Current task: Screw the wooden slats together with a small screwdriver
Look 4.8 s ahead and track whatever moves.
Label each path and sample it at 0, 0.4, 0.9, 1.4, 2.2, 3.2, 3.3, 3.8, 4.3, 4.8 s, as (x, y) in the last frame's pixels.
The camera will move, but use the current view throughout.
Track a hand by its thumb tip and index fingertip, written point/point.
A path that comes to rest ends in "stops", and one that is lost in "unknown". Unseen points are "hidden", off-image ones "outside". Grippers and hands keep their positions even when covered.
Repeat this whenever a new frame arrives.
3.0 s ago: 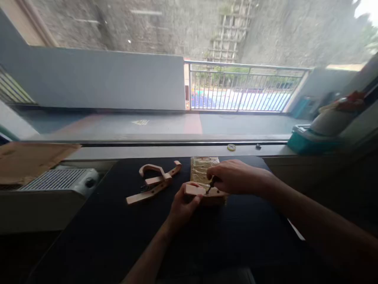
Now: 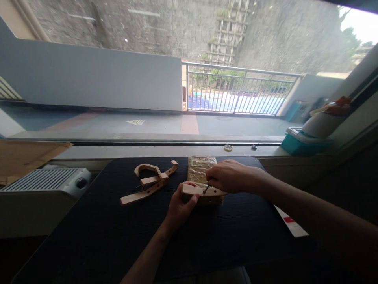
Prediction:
left hand: (198, 194)/(195, 187) (199, 197)/(197, 186) (201, 197)/(202, 189) stops
right hand: (212, 182)/(215, 186) (211, 185)/(211, 189) (213, 182)/(211, 184) (209, 184)/(209, 188) (213, 185)/(212, 187) (209, 187)/(208, 189) (209, 188)/(209, 189) (211, 185)/(208, 187) (212, 184)/(213, 186) (208, 186)/(206, 188)

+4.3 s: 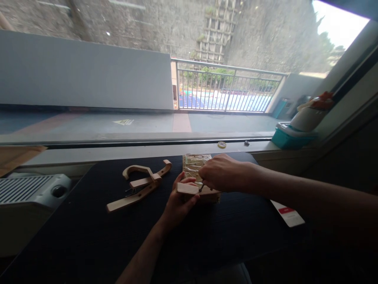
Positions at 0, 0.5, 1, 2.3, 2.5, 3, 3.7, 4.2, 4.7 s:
left hand: (197, 195)/(198, 189) (198, 196)/(198, 188) (197, 196)/(197, 188) (197, 195)/(198, 188) (197, 196)/(197, 187) (194, 196)/(192, 182) (195, 195)/(194, 187) stops
right hand: (208, 181)/(209, 183) (204, 184)/(202, 185) (204, 187)/(201, 189) (209, 181)/(209, 183) (205, 187)/(201, 188) (209, 180)/(208, 181) (208, 183)/(210, 182) (209, 181)/(211, 186) (212, 182)/(212, 186)

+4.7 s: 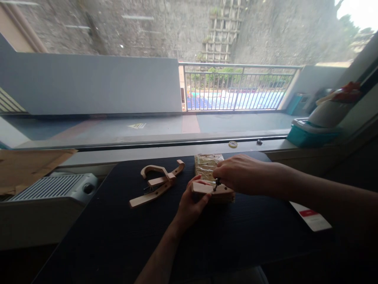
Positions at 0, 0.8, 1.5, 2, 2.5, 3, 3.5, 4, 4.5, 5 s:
right hand: (227, 180)/(226, 185) (226, 181)/(227, 186) (228, 181)/(224, 187) (219, 176)/(224, 180) (219, 176)/(224, 182) (228, 180)/(226, 186) (220, 177)/(226, 178) (224, 179)/(225, 183) (229, 176)/(228, 180) (221, 174)/(228, 179)

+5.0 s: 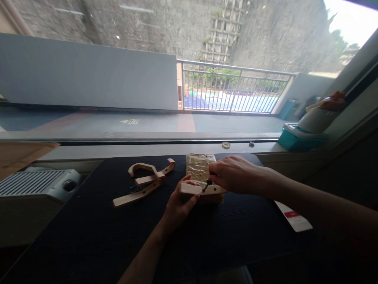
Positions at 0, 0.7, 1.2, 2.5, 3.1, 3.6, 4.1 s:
right hand: (210, 175)/(217, 180) (214, 177)/(216, 182) (213, 182)/(211, 187) (212, 176)/(216, 180) (210, 180)/(210, 185) (212, 182)/(213, 184) (205, 175)/(210, 179)

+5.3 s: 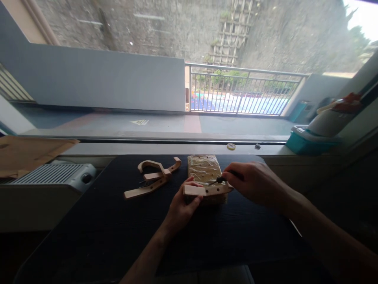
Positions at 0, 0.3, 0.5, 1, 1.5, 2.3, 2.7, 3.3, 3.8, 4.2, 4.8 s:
small black screwdriver: (221, 180) (250, 188) (246, 198) (238, 185) (234, 175) (227, 172) (224, 179) (243, 164) (224, 155) (236, 158) (222, 183)
curved wooden hook slat: (206, 191) (223, 198) (223, 194) (220, 192) (215, 199) (206, 191) (205, 193) (179, 172) (202, 182) (185, 191) (194, 193)
tape-wrapped brown box: (205, 174) (197, 197) (199, 200) (201, 225) (202, 226) (200, 222) (202, 222) (197, 194) (209, 188) (201, 179) (205, 171)
left hand: (203, 195)/(201, 187) (206, 229)/(218, 217) (213, 184)/(210, 173) (211, 202)/(211, 193) (197, 204)/(196, 189) (194, 197)/(188, 180) (198, 199)/(191, 179) (179, 186)/(172, 174) (166, 183)/(185, 178) (183, 187)/(177, 170) (192, 174)/(186, 162)
right hand: (228, 172)/(228, 179) (263, 184)/(254, 185) (262, 203)/(252, 199) (250, 194)/(243, 188) (252, 184)/(242, 177) (243, 178)/(236, 174) (243, 184)/(234, 180) (254, 174)/(247, 169) (228, 160)/(225, 155) (231, 172)/(231, 161) (226, 189)/(221, 192)

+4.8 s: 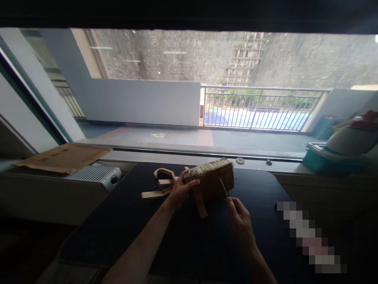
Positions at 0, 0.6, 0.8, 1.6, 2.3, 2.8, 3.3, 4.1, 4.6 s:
small black screwdriver: (226, 192) (227, 187) (219, 191) (224, 193) (241, 205) (214, 206) (211, 206) (211, 208) (216, 210)
curved wooden hook slat: (199, 200) (193, 195) (195, 199) (196, 193) (200, 189) (202, 190) (204, 194) (206, 199) (205, 195)
tape-wrapped brown box: (210, 180) (201, 174) (203, 176) (201, 175) (209, 178) (209, 177) (213, 180) (214, 181) (211, 179)
left hand: (198, 181)/(194, 171) (185, 180)/(184, 172) (187, 183)/(181, 171) (189, 177)/(187, 173) (195, 172)/(195, 171) (195, 176)/(192, 169) (200, 179)/(198, 173) (204, 181)/(201, 175) (199, 178)/(197, 174)
right hand: (229, 199)/(224, 203) (219, 183)/(216, 189) (212, 187)/(211, 192) (219, 188)/(217, 195) (242, 213)/(238, 201) (218, 211)/(212, 204) (221, 217)/(210, 207) (217, 219)/(210, 213) (219, 215)/(213, 204)

